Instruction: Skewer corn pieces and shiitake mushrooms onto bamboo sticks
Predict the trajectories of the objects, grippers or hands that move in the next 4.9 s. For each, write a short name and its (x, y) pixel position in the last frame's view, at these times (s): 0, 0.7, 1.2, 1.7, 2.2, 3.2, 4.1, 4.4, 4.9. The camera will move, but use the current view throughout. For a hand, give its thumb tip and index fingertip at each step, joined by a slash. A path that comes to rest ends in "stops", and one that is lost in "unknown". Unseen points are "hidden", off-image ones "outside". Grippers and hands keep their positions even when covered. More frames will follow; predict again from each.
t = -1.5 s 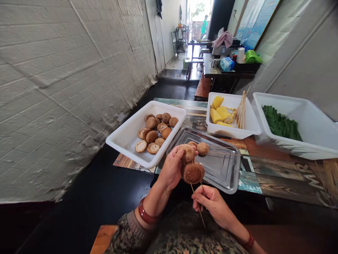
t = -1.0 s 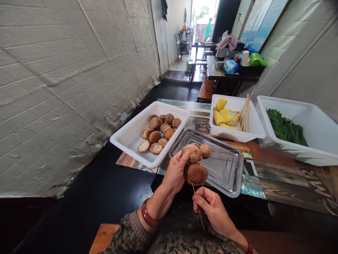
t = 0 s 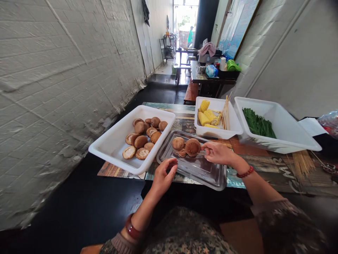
skewer with two shiitake mushrooms: (191, 147) (192, 144) (193, 135) stops
white plastic tub of mushrooms: (134, 138) (134, 138) (134, 138) (134, 138) (132, 137) (140, 129) (143, 132) stops
bundle of bamboo skewers: (303, 164) (303, 164) (303, 164) (303, 164) (303, 164) (303, 164) (307, 159) (309, 152) outside
left hand: (177, 166)/(178, 161) (179, 179)/(183, 171) (180, 172)/(185, 167) (155, 158)/(157, 149) (149, 160)/(151, 150) (154, 151)/(155, 142) (224, 167)/(234, 157) (237, 168)/(240, 160) (277, 163)/(275, 157)
right hand: (209, 155)/(203, 151) (206, 155)/(201, 146) (202, 150)/(199, 141) (216, 127)/(212, 122) (221, 119)/(222, 114) (220, 117)/(219, 119) (307, 152)/(308, 153) (305, 149)/(310, 150) outside/(337, 148)

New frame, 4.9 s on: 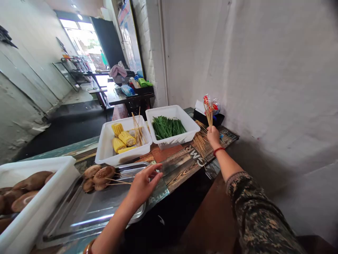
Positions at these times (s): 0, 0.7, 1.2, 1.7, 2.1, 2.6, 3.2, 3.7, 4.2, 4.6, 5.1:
white plastic tub of mushrooms: (24, 201) (24, 201) (24, 201) (24, 201) (24, 201) outside outside outside stops
bundle of bamboo skewers: (210, 118) (202, 137) (38, 226) outside outside (88, 206) (85, 214) (83, 217) (84, 215) (84, 220) (84, 220)
left hand: (161, 173)/(164, 166) (155, 195)/(157, 185) (77, 224)/(84, 209) unknown
right hand: (208, 128)/(207, 130) (203, 140)/(199, 144) (83, 236)/(68, 231) (71, 251)/(60, 250) (89, 245)/(78, 235) (123, 194)/(120, 191) (118, 196)/(119, 197) (116, 201)/(115, 199) (113, 202)/(112, 204) (111, 206)/(109, 207) (97, 240)/(95, 228)

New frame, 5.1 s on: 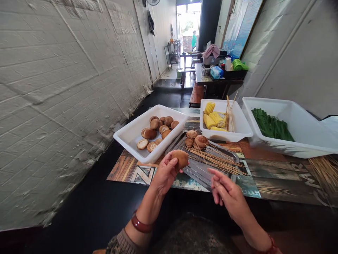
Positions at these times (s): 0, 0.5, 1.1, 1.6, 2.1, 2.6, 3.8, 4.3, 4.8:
single bamboo skewer: (210, 171) (198, 184) (196, 190) (219, 179) (217, 164) (228, 172) (195, 187) stops
large light brown shiitake mushroom: (179, 159) (177, 163) (174, 163) (178, 163) (179, 164) stops
right hand: (215, 180)/(209, 170) (205, 197)/(197, 185) (202, 204)/(193, 188) (215, 170)/(213, 170) (218, 165)/(217, 166) (225, 166)/(223, 158) (201, 199)/(192, 185) (200, 198)/(192, 186) (200, 196)/(191, 184)

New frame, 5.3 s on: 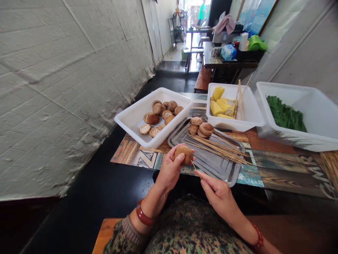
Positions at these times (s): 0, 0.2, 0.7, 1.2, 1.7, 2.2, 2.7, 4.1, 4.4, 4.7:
single bamboo skewer: (198, 172) (197, 171) (199, 173) (197, 174) (198, 176) (198, 177) (202, 190) (193, 165) (195, 163) (200, 159)
large light brown shiitake mushroom: (184, 155) (183, 154) (186, 159) (185, 161) (187, 166) (185, 169) (189, 183) (181, 150) (183, 149) (188, 144)
left hand: (186, 154)/(185, 145) (185, 154)/(185, 146) (187, 150)/(190, 150) (188, 155)/(191, 154) (190, 160)/(193, 158) (188, 165)/(191, 158) (191, 181)/(195, 169) (183, 146)/(186, 144) (183, 144)/(186, 141) (174, 140)/(173, 132)
right hand: (202, 181)/(193, 171) (202, 180)/(193, 171) (204, 185)/(197, 174) (202, 185)/(194, 173) (200, 180)/(193, 179) (199, 184)/(194, 181) (206, 201)/(195, 188) (190, 161)/(188, 168) (192, 161)/(193, 170) (198, 153)/(195, 161)

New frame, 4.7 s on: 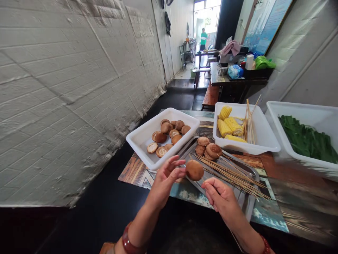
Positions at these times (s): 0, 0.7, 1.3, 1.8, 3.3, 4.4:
single bamboo skewer: (207, 189) (205, 184) (204, 184) (204, 185) (213, 214) (209, 213)
large light brown shiitake mushroom: (194, 170) (195, 170) (195, 170) (194, 170) (201, 196) (199, 198)
dark brown shiitake mushroom: (152, 147) (152, 147) (152, 147) (151, 148) (188, 168) (185, 168)
left hand: (179, 168)/(179, 157) (164, 127)/(165, 125) (162, 132)/(162, 130) (155, 147)/(153, 145) (186, 168)/(193, 160) (183, 171)/(187, 160)
right hand: (204, 184)/(202, 191) (205, 180)/(202, 188) (204, 181)/(201, 189) (204, 181)/(201, 189) (217, 216)/(210, 218) (214, 215)/(206, 218)

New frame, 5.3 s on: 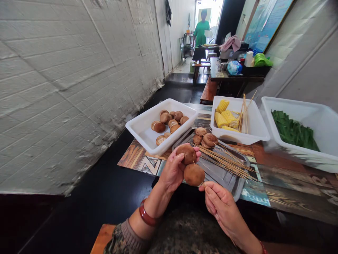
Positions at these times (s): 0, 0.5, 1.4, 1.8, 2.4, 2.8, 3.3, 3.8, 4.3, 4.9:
large light brown shiitake mushroom: (194, 175) (193, 173) (193, 174) (191, 174) (193, 176) (191, 174) (190, 176) (192, 174) (195, 173) (193, 167)
right hand: (205, 187)/(200, 191) (203, 183)/(200, 190) (208, 194)/(200, 202) (205, 192)/(199, 201) (201, 186)/(195, 195) (199, 183)/(194, 192) (202, 188)/(197, 200) (203, 187)/(198, 199) (204, 180)/(198, 190) (208, 177)/(201, 176)

